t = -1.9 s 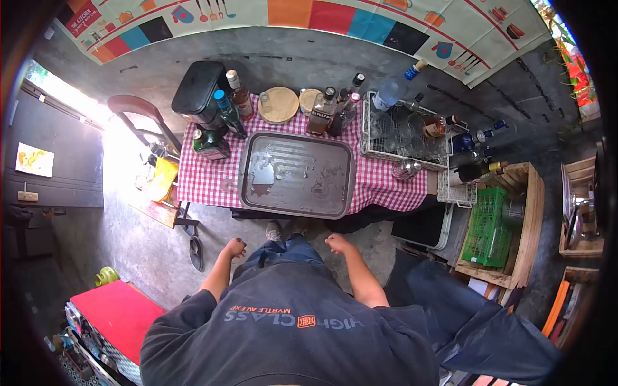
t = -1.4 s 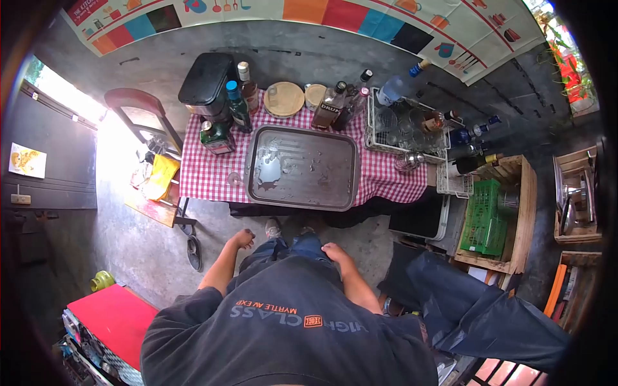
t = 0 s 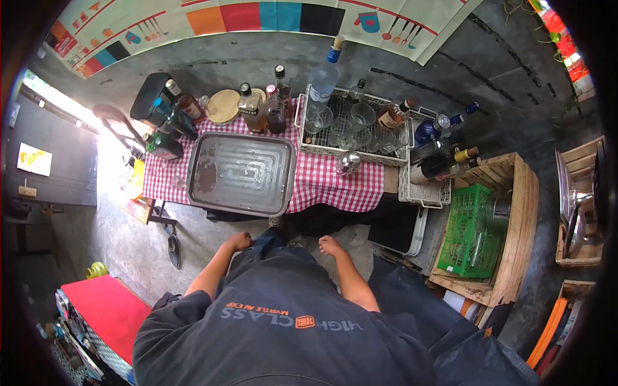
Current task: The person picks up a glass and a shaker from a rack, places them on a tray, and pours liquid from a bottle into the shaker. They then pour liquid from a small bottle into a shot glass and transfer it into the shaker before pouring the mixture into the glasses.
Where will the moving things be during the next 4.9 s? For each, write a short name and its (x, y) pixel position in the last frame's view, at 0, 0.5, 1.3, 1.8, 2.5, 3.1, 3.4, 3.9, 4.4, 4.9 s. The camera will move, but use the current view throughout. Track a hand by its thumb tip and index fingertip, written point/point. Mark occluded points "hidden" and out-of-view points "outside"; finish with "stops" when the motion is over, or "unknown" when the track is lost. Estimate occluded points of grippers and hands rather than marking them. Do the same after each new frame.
clear drinking glass: (318, 118) (318, 118) (318, 118) (317, 116) (317, 105) (317, 148) (334, 184) (286, 198) (254, 197) (255, 197)
left hand: (251, 241)/(250, 239) (282, 214)/(280, 210) (321, 135)/(317, 124) (317, 131)/(313, 129) (320, 118)/(314, 117) (320, 170)/(316, 165) (331, 206)/(328, 201) (273, 214)/(272, 209) (227, 201)/(230, 186) (223, 208)/(225, 196)
right hand: (318, 243)/(317, 243) (338, 225)/(339, 222) (374, 162)/(374, 151) (373, 171)/(373, 152) (373, 170)/(372, 152) (391, 179)/(386, 162) (359, 193)/(355, 163) (295, 199)/(296, 187) (269, 206)/(272, 195) (257, 206)/(271, 187)

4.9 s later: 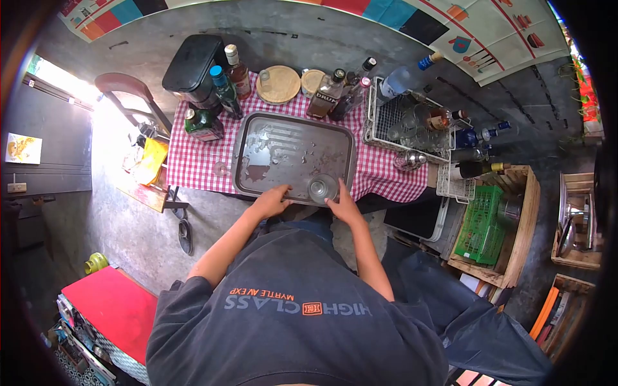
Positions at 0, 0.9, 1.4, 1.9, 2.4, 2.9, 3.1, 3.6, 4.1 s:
clear drinking glass: (322, 188) (322, 178) (332, 153) (331, 148) (304, 144) stops
left hand: (290, 202)/(290, 188) (267, 197)/(260, 185) (280, 200)/(276, 191) (277, 202)/(274, 195) (252, 197)/(252, 189) (252, 195)/(252, 188) (253, 194)/(252, 188) (255, 196)/(251, 195) (252, 218)/(248, 214)
right hand: (327, 198)/(339, 178) (321, 198)/(330, 162) (332, 171)/(338, 136) (330, 165)/(338, 129) (299, 162)/(313, 128) (298, 156)/(305, 121) (300, 156)/(304, 121) (312, 150)/(332, 128) (346, 246)/(345, 250)

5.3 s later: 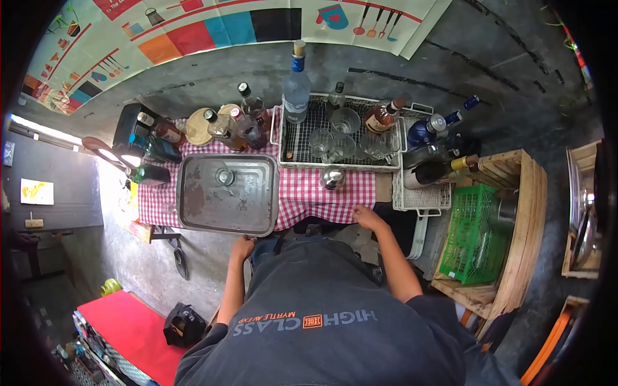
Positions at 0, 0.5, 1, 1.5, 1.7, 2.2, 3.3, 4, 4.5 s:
clear drinking glass: (345, 122) (345, 122) (345, 122) (343, 120) (343, 120) (343, 117) (354, 123) (280, 207) (228, 227)
left hand: (254, 238)/(250, 242) (296, 191)/(289, 177) (313, 185)/(303, 166) (309, 180)/(296, 160) (311, 181)/(295, 160) (312, 190)/(294, 169) (291, 211)/(287, 204) (248, 216)/(254, 214) (218, 219)/(222, 215)
right hand: (349, 214)/(352, 209) (367, 181)/(365, 171) (355, 132)/(347, 119) (353, 135)/(342, 130) (353, 136)/(345, 130) (350, 131)/(351, 129) (364, 129)/(366, 124) (294, 221)/(295, 216) (227, 233)/(228, 229)

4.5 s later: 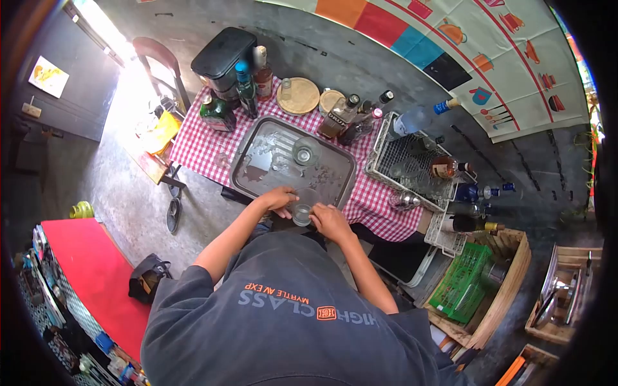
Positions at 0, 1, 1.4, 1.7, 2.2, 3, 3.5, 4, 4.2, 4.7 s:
clear drinking glass: (303, 209) (289, 192) stops
left hand: (297, 198)/(295, 194) (278, 189)/(285, 180) (277, 189)/(280, 182) (267, 188)/(268, 182) (232, 216)/(233, 216) (266, 221)/(266, 222) (315, 233)/(309, 229) (404, 198)/(400, 190) (407, 188)/(401, 181) (408, 183)/(398, 180)
right hand: (311, 217)/(314, 214) (294, 209)/(298, 201) (293, 207)/(296, 198) (306, 211)/(307, 206) (312, 238)/(310, 239) (348, 252)/(351, 253) (403, 231)/(403, 223) (434, 208)/(439, 196) (435, 207)/(441, 194) (422, 215)/(429, 198)

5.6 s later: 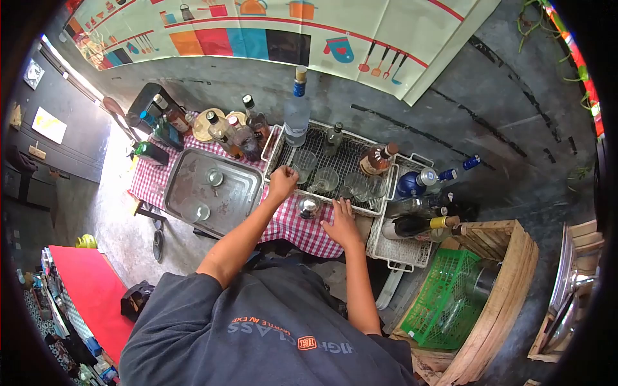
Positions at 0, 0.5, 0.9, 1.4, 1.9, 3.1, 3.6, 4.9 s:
clear drinking glass: (302, 163) (287, 154) (249, 179) (248, 219) (244, 220) (191, 241) (189, 222) (199, 165)
left hand: (297, 173)/(293, 175) (278, 167)/(277, 168) (240, 198)/(239, 196) (236, 232)/(235, 231) (225, 228)/(224, 227) (168, 250)/(170, 249) (159, 225)/(161, 220) (180, 163)/(182, 157)
right hand: (324, 223)/(337, 200) (324, 223)/(338, 198) (320, 225)/(337, 197) (311, 237)/(329, 209) (301, 241)/(324, 222) (178, 265)/(193, 232) (168, 236)/(179, 211) (206, 281)/(210, 282)

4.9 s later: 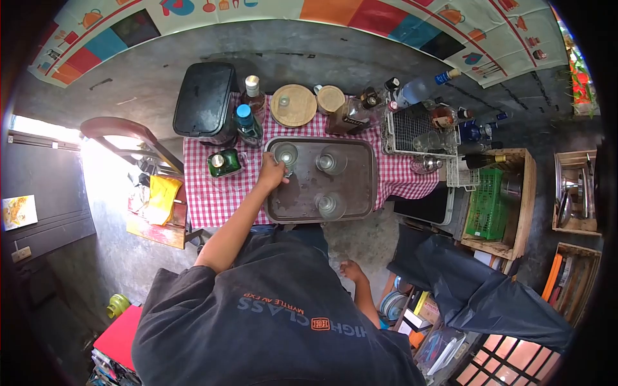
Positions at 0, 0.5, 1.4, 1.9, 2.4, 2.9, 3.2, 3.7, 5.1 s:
left hand: (282, 161)/(273, 153) (288, 158)/(277, 155) (292, 165)/(282, 163) (288, 168)/(279, 166) (304, 232)/(297, 233) (300, 244)/(294, 244) (289, 244)/(286, 243) (303, 229)/(297, 226) (351, 252)/(347, 253)
right hand: (339, 267)/(338, 266) (340, 257)/(339, 253) (345, 249)/(343, 248) (354, 227)/(354, 224) (369, 233)/(367, 232) (372, 238)/(370, 239) (383, 239)/(381, 239) (397, 239)/(395, 238) (435, 151)/(432, 146)

